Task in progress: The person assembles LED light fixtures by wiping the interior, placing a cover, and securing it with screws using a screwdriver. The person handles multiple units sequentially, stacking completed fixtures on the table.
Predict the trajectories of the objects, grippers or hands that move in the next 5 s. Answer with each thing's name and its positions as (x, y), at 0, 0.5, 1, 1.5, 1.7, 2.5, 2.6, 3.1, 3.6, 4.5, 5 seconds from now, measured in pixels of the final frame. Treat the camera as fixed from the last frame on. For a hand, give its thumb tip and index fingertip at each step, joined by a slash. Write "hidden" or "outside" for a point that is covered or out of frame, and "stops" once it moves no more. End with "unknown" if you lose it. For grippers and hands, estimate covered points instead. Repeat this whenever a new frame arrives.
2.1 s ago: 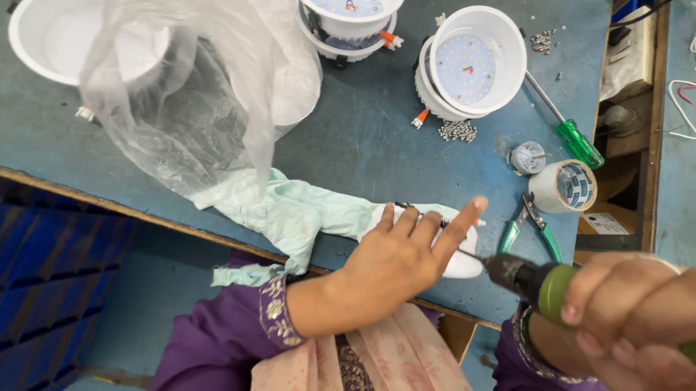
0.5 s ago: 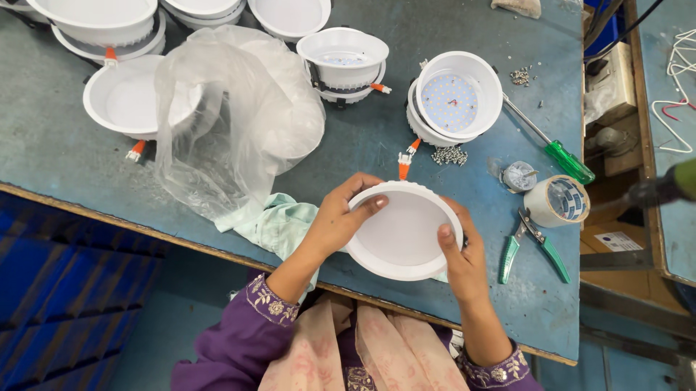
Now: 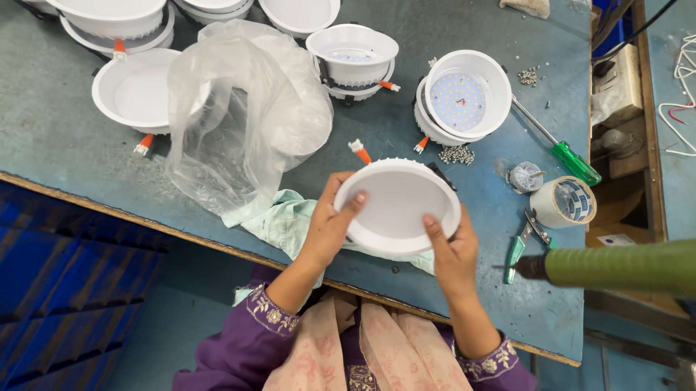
white round LED fixture with cover: (397, 206) (425, 211) (426, 230) (427, 248) (420, 251) (422, 252) (421, 253) (410, 259) (409, 259) (417, 248) (417, 248)
left hand: (367, 192)/(363, 174) (418, 223)/(439, 179) (409, 230)/(435, 194) (410, 244)/(433, 219) (400, 242)/(427, 221) (406, 243)/(429, 222) (400, 249)/(427, 224) (392, 261)/(424, 222) (397, 255)/(424, 219) (398, 253)/(432, 215) (400, 253)/(433, 213)
right hand: (427, 218)/(436, 194) (440, 222)/(447, 195) (419, 259)/(461, 210) (445, 234)/(450, 227) (442, 233)/(445, 229) (442, 233)/(449, 233) (436, 238)/(444, 235) (421, 247)/(429, 243) (417, 247)/(429, 241) (472, 181)/(466, 171) (472, 189)/(472, 182)

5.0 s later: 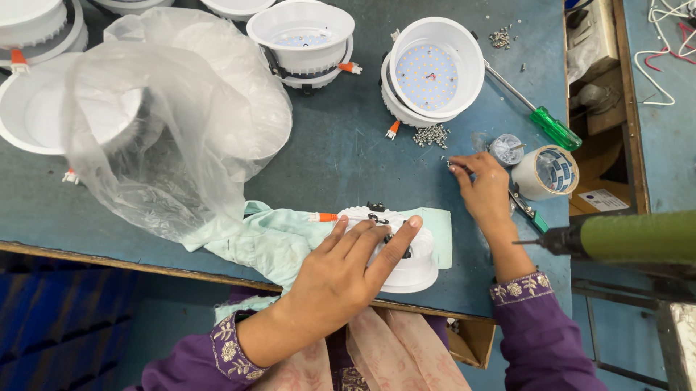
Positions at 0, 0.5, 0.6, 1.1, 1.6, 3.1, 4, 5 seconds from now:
white round LED fixture with cover: (398, 253) (398, 253) (398, 253) (400, 250) (403, 243) stops
left hand: (381, 258)/(411, 216) (379, 256)/(411, 216) (380, 256)/(411, 216) (383, 254)/(416, 212) (412, 256)/(434, 209) (408, 251)/(428, 204) (410, 251)/(433, 206) (402, 246)/(410, 221)
right hand: (453, 168)/(453, 161) (447, 164)/(452, 159) (447, 163)/(450, 159) (455, 236)/(452, 231) (418, 261)/(421, 252) (427, 255)/(442, 224) (428, 259)/(404, 264) (414, 266)/(408, 261)

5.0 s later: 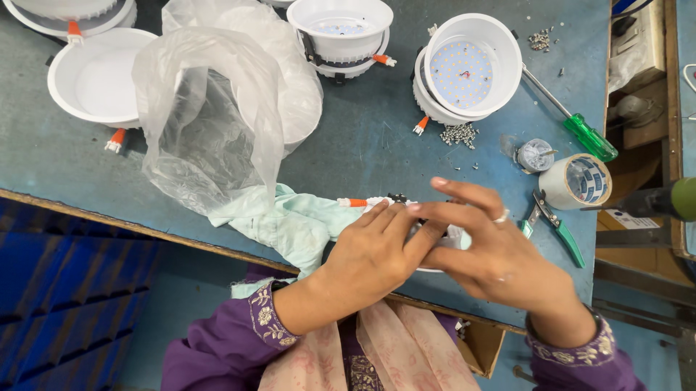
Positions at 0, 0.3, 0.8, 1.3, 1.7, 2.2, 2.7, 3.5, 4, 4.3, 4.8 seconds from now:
left hand: (421, 240)/(433, 215) (427, 236)/(450, 195) (418, 231)/(449, 191) (424, 230)/(451, 186) (426, 233)/(439, 204) (429, 232)/(445, 205) (417, 223)/(461, 182) (400, 240)/(443, 212) (404, 234)/(446, 202) (410, 236)/(454, 202) (434, 245)/(470, 213)
right hand: (432, 261)/(426, 255) (458, 256)/(453, 257) (453, 258)/(460, 250) (449, 231)/(452, 230) (459, 241)/(454, 229) (459, 233)/(452, 229) (570, 332)/(584, 330) (465, 190)/(465, 183) (451, 177)/(453, 172) (456, 242)/(456, 233) (454, 256)/(456, 241)

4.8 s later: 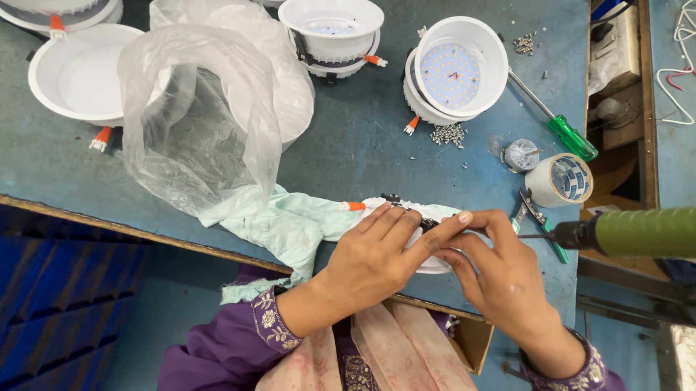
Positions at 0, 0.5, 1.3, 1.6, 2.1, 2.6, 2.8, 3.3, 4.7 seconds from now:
green electric screwdriver: (631, 232) (631, 232) (631, 232) (631, 232) (631, 232) (616, 240) (596, 260) (564, 279) (548, 261)
left hand: (427, 243)/(462, 211) (427, 241)/(465, 208) (424, 233)/(462, 201) (425, 231)/(460, 196) (416, 229)/(455, 195) (413, 226)/(459, 197) (411, 225)/(457, 194) (406, 220)/(451, 188) (405, 220)/(448, 184)
right hand: (446, 253)/(447, 239) (445, 248)/(447, 234) (441, 238)/(452, 214) (439, 237)/(454, 211) (446, 232)/(458, 212) (664, 265)/(646, 248) outside/(653, 286) outside/(627, 330) (681, 339)/(647, 294)

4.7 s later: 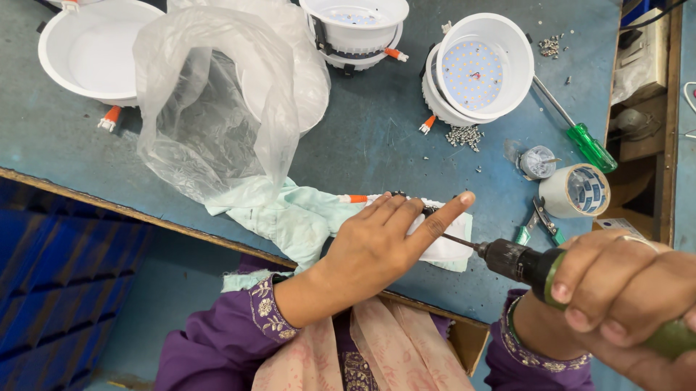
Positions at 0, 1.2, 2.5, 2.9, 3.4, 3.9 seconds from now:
white round LED fixture with cover: (433, 231) (423, 222) (171, 48) (97, 22) (87, 27) (87, 27)
green electric screwdriver: (568, 279) (585, 259) hidden hidden outside outside
pale green cloth: (294, 217) (294, 217) (294, 217) (294, 217) (294, 217) (362, 205)
left hand: (416, 223)/(466, 191) (406, 212)/(458, 184) (87, 21)/outside outside (64, 89)/(7, 37) (298, 178)/(337, 161)
right hand: outside/(669, 321) outside/(668, 253) (392, 264)/(403, 228) (392, 260)/(405, 229) (400, 257)/(401, 233) (395, 252)/(389, 236)

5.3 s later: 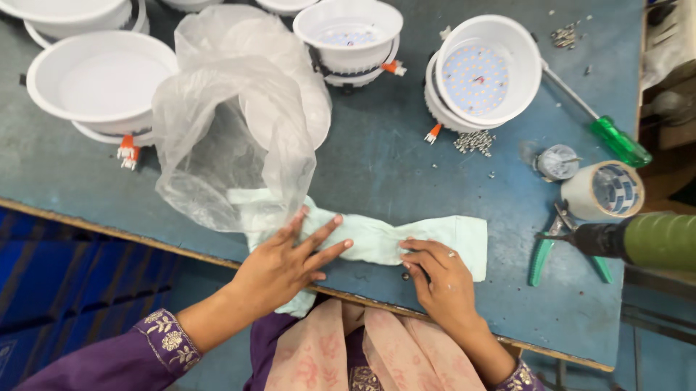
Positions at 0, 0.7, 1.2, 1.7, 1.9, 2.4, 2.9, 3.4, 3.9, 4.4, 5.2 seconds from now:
pale green cloth: (353, 239) (352, 234) (314, 242) stops
white round housing with LED board: (488, 71) (488, 71) (488, 66) (499, 79) (429, 136) (412, 229) (411, 223) stops
frosted round diffuser cover: hidden hidden hidden hidden hidden hidden (147, 154) (379, 281) (441, 256) (422, 254) (422, 246)
left hand: (326, 278)/(351, 238) (323, 226)/(307, 167) (276, 259)/(274, 240) (251, 165)/(245, 145) (260, 132)/(240, 105) (245, 112)/(239, 113) (94, 169)/(89, 163) (335, 270)/(335, 256) (344, 256)/(351, 234) (366, 243)/(384, 223) (368, 240)/(374, 215)
right hand: (410, 265)/(407, 260) (431, 242)/(434, 227) (466, 118)/(488, 107) (482, 124)/(506, 125) (449, 179)/(461, 169) (431, 266)/(442, 251) (438, 277)/(463, 249) (415, 307)/(426, 263) (477, 269)/(467, 256) (474, 299)/(462, 219) (490, 268)/(457, 214)

